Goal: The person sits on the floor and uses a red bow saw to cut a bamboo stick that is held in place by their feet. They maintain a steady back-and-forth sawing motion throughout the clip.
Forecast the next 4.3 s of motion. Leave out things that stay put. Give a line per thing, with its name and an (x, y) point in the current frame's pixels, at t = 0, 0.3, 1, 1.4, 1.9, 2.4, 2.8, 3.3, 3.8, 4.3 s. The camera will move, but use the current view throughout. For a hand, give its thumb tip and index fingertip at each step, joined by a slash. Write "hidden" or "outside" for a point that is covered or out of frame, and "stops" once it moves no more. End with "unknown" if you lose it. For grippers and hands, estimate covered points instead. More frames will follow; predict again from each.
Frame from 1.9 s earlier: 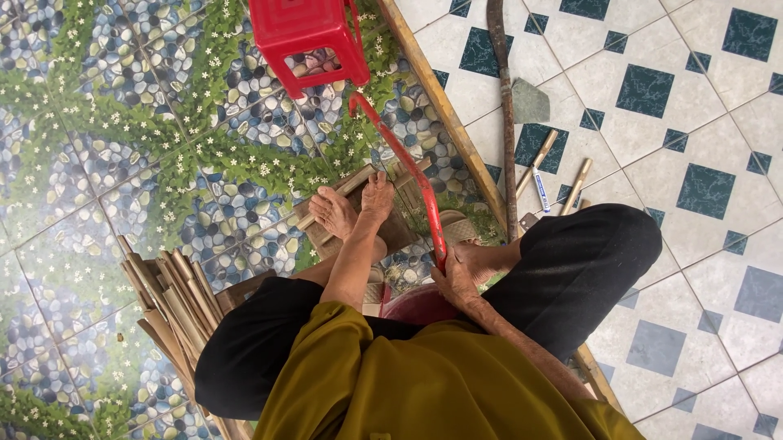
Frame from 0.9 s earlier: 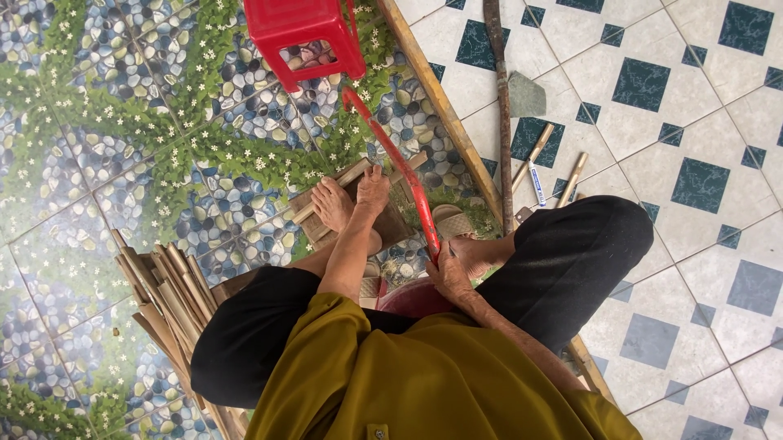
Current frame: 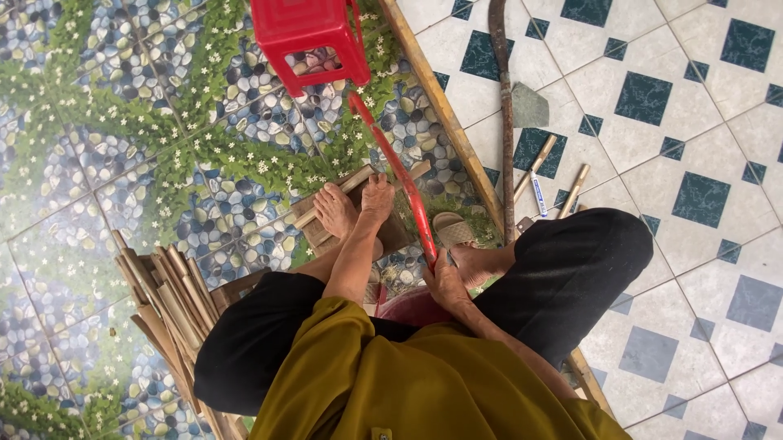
red bow saw: (405, 178) (410, 177) (403, 175) (402, 173) (401, 169) (392, 166) (394, 167) (400, 168) (405, 181) (410, 177)
right hand: (421, 269)/(430, 257) (421, 269)/(430, 257) (418, 264)/(427, 254) (416, 266)/(425, 255) (415, 263)/(424, 254) (410, 255)/(419, 244) (409, 254)/(418, 243) (413, 262)/(424, 249) (423, 276)/(433, 265) (425, 276)/(435, 261)

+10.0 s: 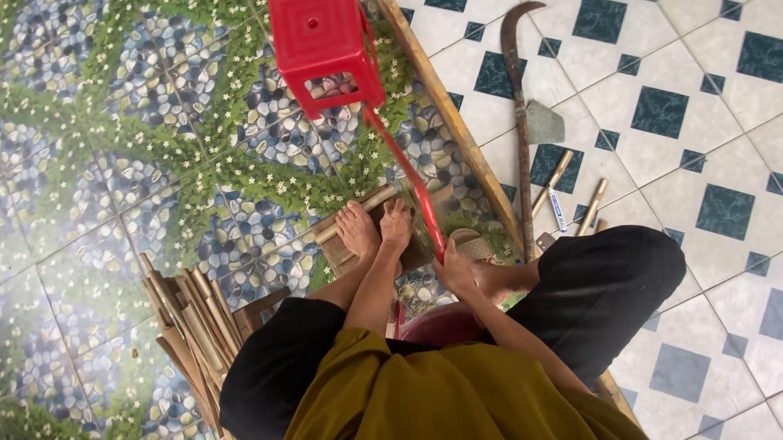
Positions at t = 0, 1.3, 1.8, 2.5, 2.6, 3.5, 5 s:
red bow saw: (416, 181) (414, 188) (432, 185) (437, 183) (438, 182) (430, 192) (416, 188)
left hand: (410, 209)/(406, 214) (408, 207)/(403, 195) (404, 209)/(401, 198) (406, 204)/(409, 199) (406, 206)/(409, 202) (408, 213)/(409, 213) (401, 214)/(403, 217)
right hand: (433, 262)/(443, 247) (438, 275)/(451, 268) (446, 274)/(457, 265) (447, 270)/(459, 264) (446, 270)/(459, 264) (451, 279)/(464, 273) (443, 278)/(457, 271)

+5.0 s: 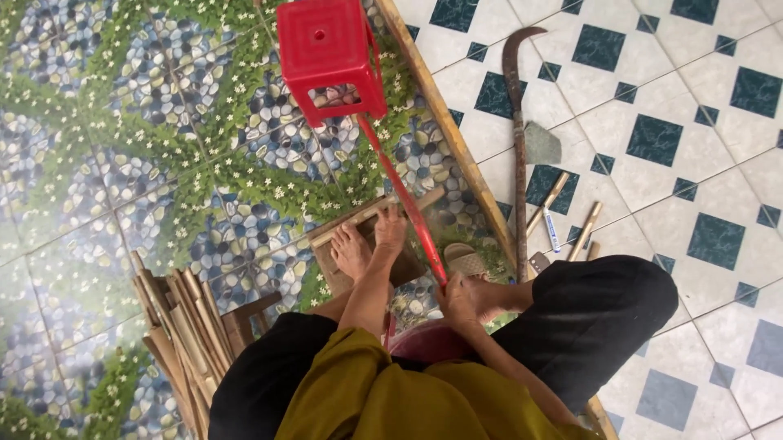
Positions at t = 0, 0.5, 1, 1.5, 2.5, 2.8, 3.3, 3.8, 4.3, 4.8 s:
red bow saw: (406, 200) (423, 205) (425, 211) (420, 198) (427, 213) (408, 200) (422, 202) (420, 198) (435, 216) (420, 202)
left hand: (391, 225)/(393, 229) (395, 223)/(395, 225) (396, 223)/(400, 228) (398, 219)/(403, 223) (379, 221)/(378, 212) (376, 228)/(372, 208) (399, 230)/(400, 220) (399, 231)/(398, 228) (395, 222)/(394, 229) (396, 223)/(398, 220)
right hand: (430, 292)/(444, 285) (433, 295)/(448, 287) (441, 304)/(453, 297) (431, 284)/(444, 274) (437, 306)/(451, 299) (423, 284)/(440, 278) (433, 295)/(449, 289) (430, 289)/(447, 284) (436, 304)/(452, 295) (427, 293)/(445, 283)

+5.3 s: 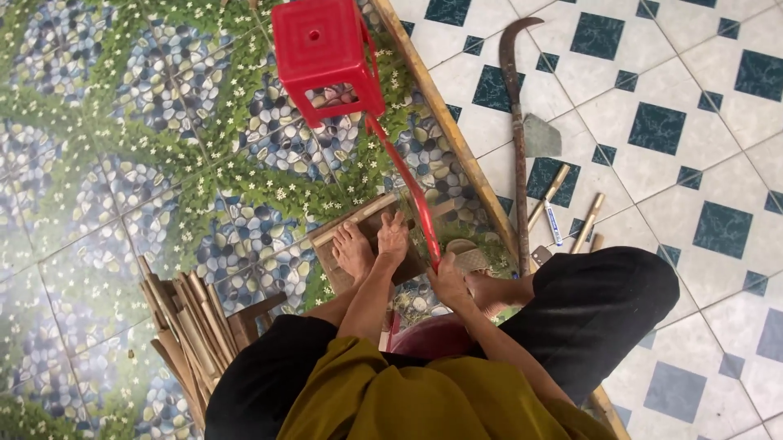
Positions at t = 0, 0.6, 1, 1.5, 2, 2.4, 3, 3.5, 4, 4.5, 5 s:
red bow saw: (414, 188) (437, 214) (430, 209) (433, 219) (434, 216) (436, 218) (414, 191) (409, 192) (411, 183) (400, 183) (420, 203)
right hand: (425, 269)/(442, 263) (443, 307)/(460, 296) (439, 298)/(454, 291) (443, 306)/(462, 298) (442, 308)/(462, 297) (447, 308)/(460, 297) (431, 280)/(446, 268) (424, 274)/(439, 260) (420, 264)/(438, 256) (419, 266)/(434, 251) (433, 286)/(448, 278)

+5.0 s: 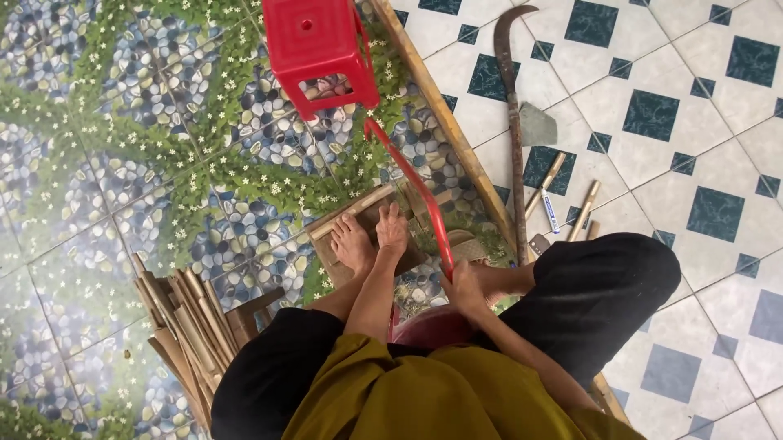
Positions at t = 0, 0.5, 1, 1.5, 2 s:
red bow saw: (423, 192) (431, 198) (427, 182) (418, 177) (427, 181)
right hand: (437, 276)/(452, 268) (442, 286)/(457, 277) (435, 272)/(451, 266) (425, 256)/(445, 248) (430, 265)/(448, 257)

